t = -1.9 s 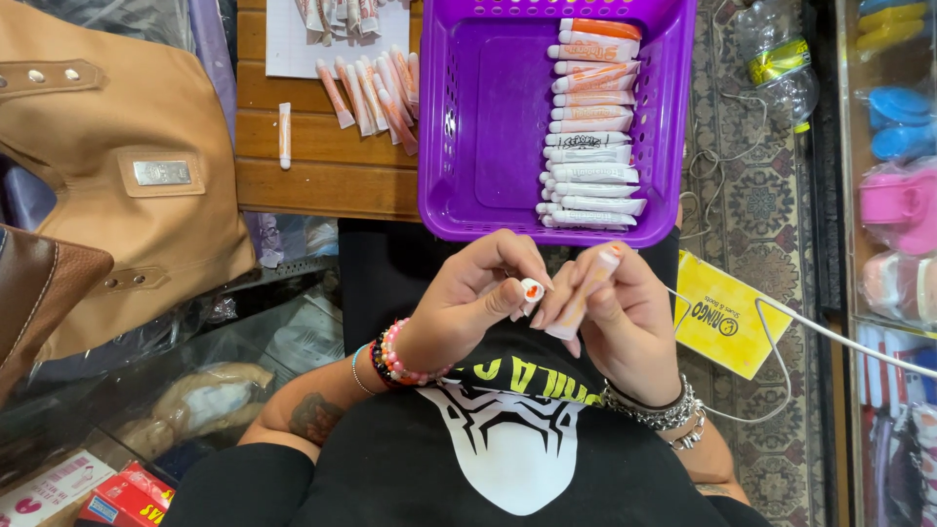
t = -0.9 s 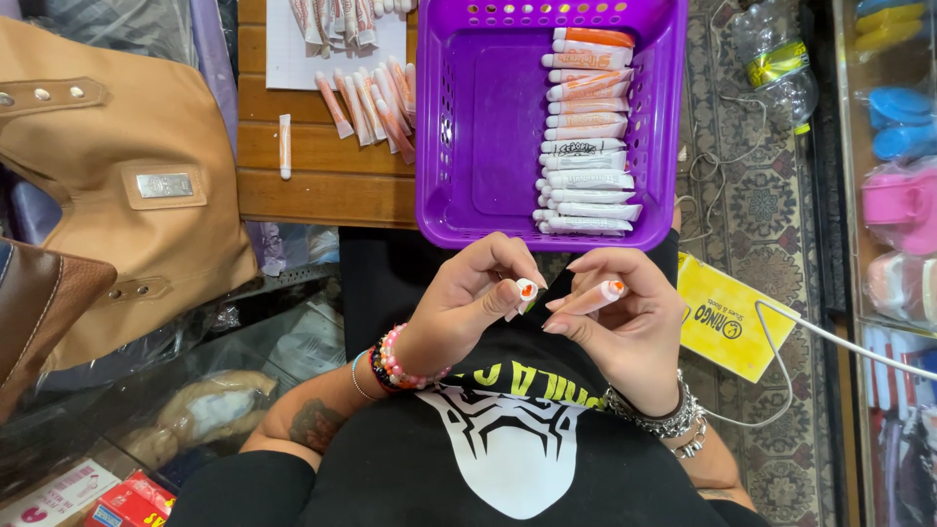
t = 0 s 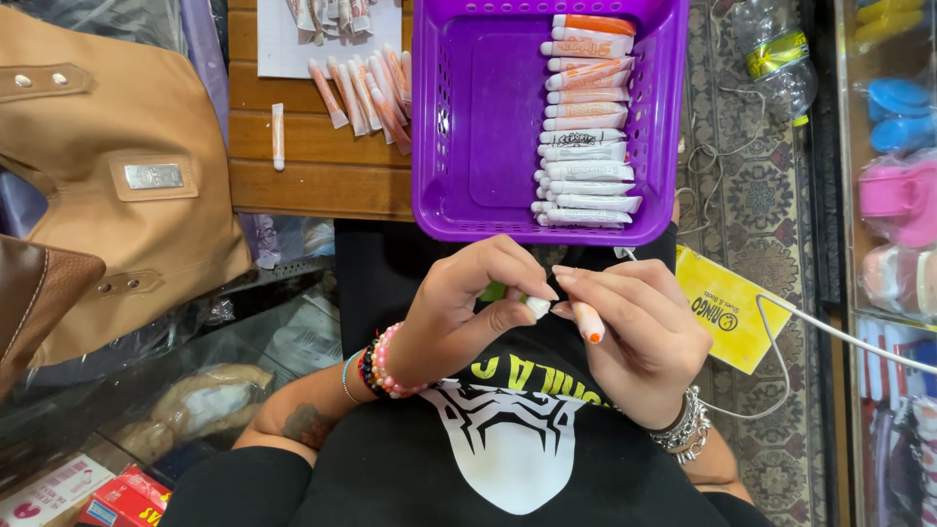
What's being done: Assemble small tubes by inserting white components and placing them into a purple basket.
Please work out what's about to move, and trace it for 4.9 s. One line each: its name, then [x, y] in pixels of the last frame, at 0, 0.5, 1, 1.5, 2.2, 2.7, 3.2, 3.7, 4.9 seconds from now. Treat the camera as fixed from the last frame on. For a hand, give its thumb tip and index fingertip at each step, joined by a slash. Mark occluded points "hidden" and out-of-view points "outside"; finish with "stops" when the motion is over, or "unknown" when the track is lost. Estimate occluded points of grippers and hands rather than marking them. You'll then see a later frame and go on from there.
small orange and white tube: [589, 322] [579, 311] [563, 302] [558, 291] [561, 259] [612, 217] [592, 45] [586, 37] [586, 37]
small white cap: [537, 306] [545, 301] [534, 289] [538, 275] [525, 228] hidden hidden hidden hidden
left hand: [538, 310]/[547, 291] [547, 301]/[557, 286] [538, 289]/[547, 274] [546, 279]/[542, 268] [526, 220]/[530, 223] [608, 179]/[601, 176] [554, 40]/[547, 45] [345, 31]/[359, 30] [450, 192]/[470, 165]
right hand: [566, 297]/[560, 282] [571, 296]/[565, 271] [564, 301]/[562, 269] [571, 289]/[569, 264] [570, 278]/[577, 249] [638, 237]/[586, 222] [645, 242]/[625, 245] [635, 236]/[616, 227] [507, 233]/[481, 230]

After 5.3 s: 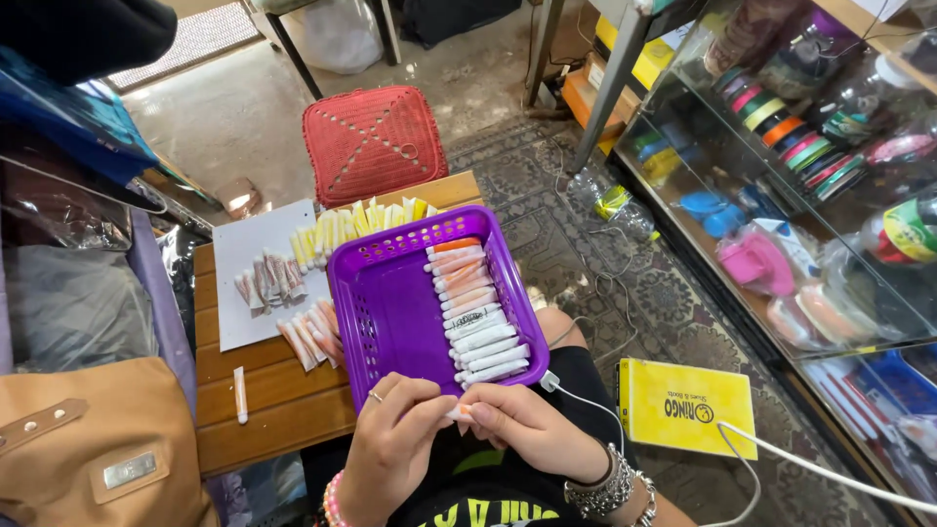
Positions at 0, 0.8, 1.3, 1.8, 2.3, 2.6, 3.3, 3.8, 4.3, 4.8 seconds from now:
small orange and white tube: [466, 417] [469, 414] [467, 421] [474, 431] [472, 446] [472, 455] [482, 469] [485, 470] [475, 447] [509, 422]
small white cap: [452, 413] [456, 415] [435, 422] [447, 433] [448, 444] [449, 452] [456, 468] [461, 470] [463, 455] [490, 422]
left hand: [446, 409]/[449, 402] [434, 416]/[457, 408] [435, 425]/[439, 410] [446, 435]/[456, 422] [449, 447]/[453, 434] [451, 457]/[458, 442] [460, 471]/[462, 450] [464, 475]/[466, 454] [467, 456]/[463, 442] [488, 419]/[491, 407]
right hand: [471, 409]/[461, 430] [476, 413]/[464, 416] [467, 419]/[460, 415] [474, 429]/[469, 429] [475, 441]/[470, 442] [474, 451]/[474, 454] [482, 472]/[482, 467] [486, 473]/[485, 469] [490, 449]/[487, 428] [519, 414]/[501, 409]

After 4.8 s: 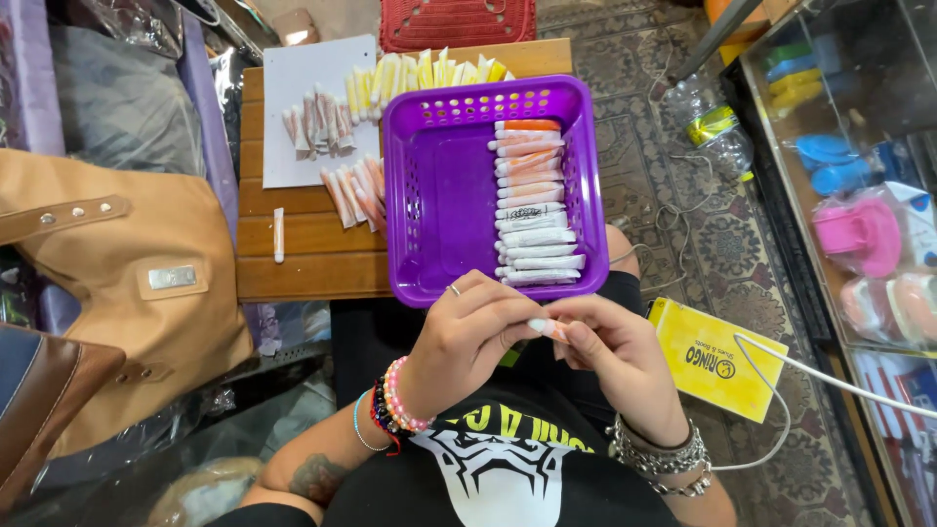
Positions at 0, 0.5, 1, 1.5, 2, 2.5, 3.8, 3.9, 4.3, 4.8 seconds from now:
small orange and white tube: [338, 198] [338, 198] [338, 198] [338, 198] [338, 198] [338, 198] hidden hidden [322, 192] [417, 274]
small orange and white tube: [559, 331] [548, 304] [537, 311] [535, 316] [538, 309] [548, 310] [527, 119] stops
small white cap: [537, 325] [502, 288] [521, 298] [512, 302] [514, 294] hidden hidden hidden hidden hidden
left hand: [535, 322]/[542, 310] [503, 285]/[510, 280] [519, 299]/[521, 300] [511, 301]/[521, 290] [509, 297]/[527, 277] [534, 310]/[545, 287] [352, 161]/[354, 159] [332, 189]/[328, 190] [345, 207]/[340, 220] [430, 289]/[441, 295]
right hand: [566, 326]/[546, 314] [571, 310]/[556, 299] [559, 317]/[557, 300] [539, 322]/[529, 305] [538, 319]/[531, 296] [554, 315]/[527, 293] [607, 274]/[685, 224] [635, 267]/[710, 226] [596, 258]/[612, 234] [446, 292]/[437, 271]

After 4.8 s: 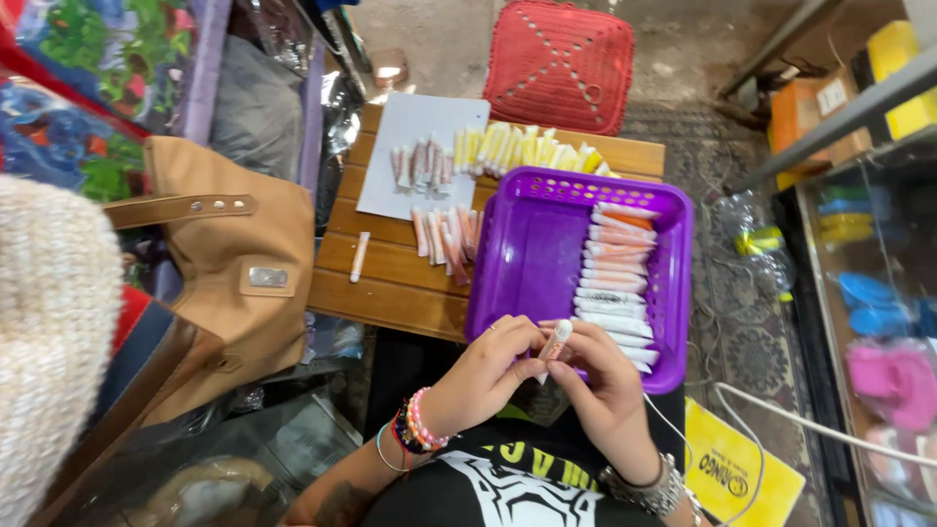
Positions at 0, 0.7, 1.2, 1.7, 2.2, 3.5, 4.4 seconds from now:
small orange and white tube: [552, 348] [600, 407] [603, 381] [600, 385] [605, 384] [623, 419] [623, 440]
small white cap: hidden hidden [574, 366] [574, 379] hidden [577, 418] [581, 444]
left hand: [547, 361]/[547, 366] [578, 375]/[599, 372] [574, 367]/[583, 352] [570, 368]/[554, 371] [579, 357]/[537, 390] [580, 420]/[585, 422] [591, 447]/[594, 449]
right hand: [554, 364]/[546, 341] [586, 385]/[569, 403] [589, 386]/[571, 370] [583, 396]/[576, 381] [603, 385]/[601, 370] [603, 413]/[594, 403] [594, 430]/[595, 427]

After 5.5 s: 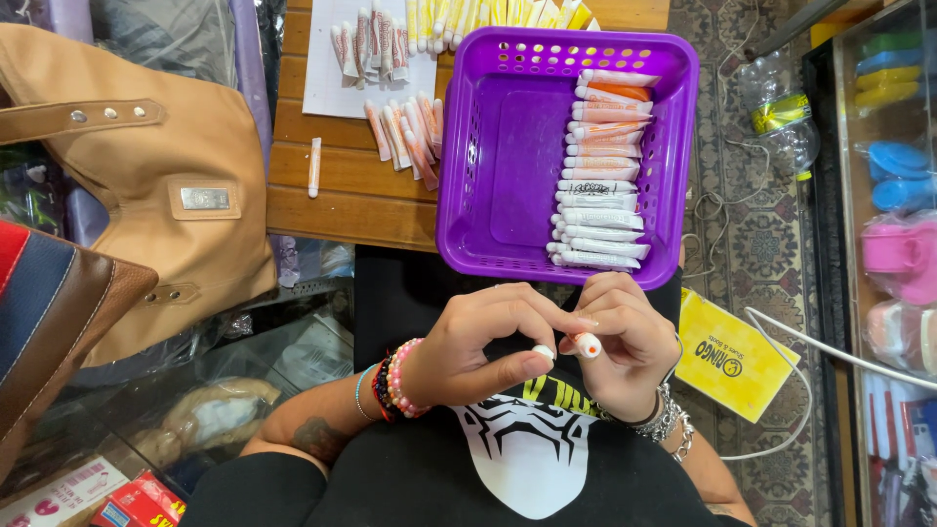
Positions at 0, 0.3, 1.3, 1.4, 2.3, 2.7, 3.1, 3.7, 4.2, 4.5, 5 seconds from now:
small orange and white tube: [586, 346] [572, 308] [571, 324] [575, 337] [579, 367] [582, 388] [583, 393] [582, 400] [575, 391] [576, 360] [597, 379]
small white cap: [543, 353] [547, 335] [544, 350] [549, 364] [557, 400] [560, 414] [562, 419] [564, 424] [560, 416] [551, 392] [562, 408]
left hand: [553, 358]/[555, 357] [550, 334]/[556, 335] [550, 353]/[555, 350] [557, 369]/[564, 362] [564, 415]/[577, 396] [568, 438]/[580, 414] [555, 434]/[567, 418] [559, 439]/[570, 422] [554, 431]/[560, 412] [550, 407]/[563, 389] [554, 425]/[569, 410]
right hand: [561, 335]/[567, 334] [550, 329]/[558, 319] [538, 332]/[552, 337] [549, 333]/[558, 342] [558, 354]/[572, 365] [578, 352]/[579, 365] [587, 369]/[586, 374] [589, 374]/[593, 387] [591, 369]/[587, 385] [566, 361]/[570, 345] [591, 375]/[588, 368]

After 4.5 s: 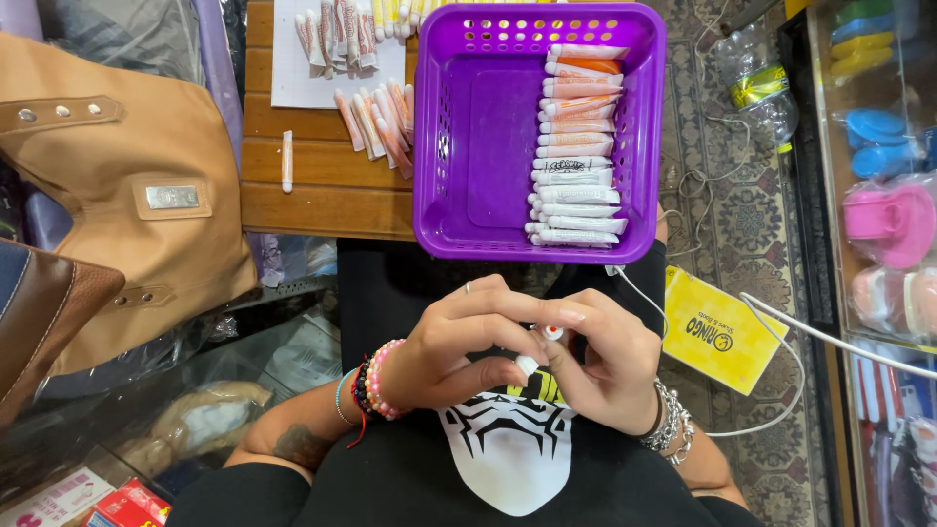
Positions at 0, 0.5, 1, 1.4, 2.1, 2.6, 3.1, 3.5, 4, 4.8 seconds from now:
small orange and white tube: [552, 332] [574, 350] [574, 357] [572, 353] [570, 298] [558, 310] [552, 313] [546, 313] [548, 299] [543, 281]
small white cap: [526, 365] [537, 380] [540, 381] [537, 376] hidden hidden hidden hidden hidden hidden
left hand: [523, 379]/[538, 361] [528, 397]/[546, 382] [536, 395]/[549, 382] [534, 391]/[550, 378] [520, 315]/[525, 283] [525, 297]/[542, 281] [527, 298]/[543, 286] [526, 299]/[539, 291] [533, 298]/[540, 281] [533, 285]/[516, 299]
right hand: [542, 334]/[545, 318] [568, 346]/[566, 341] [578, 340]/[578, 352] [576, 338]/[573, 346] [534, 298]/[547, 295] [519, 299]/[534, 298] [516, 298]/[534, 304] [516, 295]/[534, 307] [516, 289]/[530, 296] [509, 284]/[525, 276]

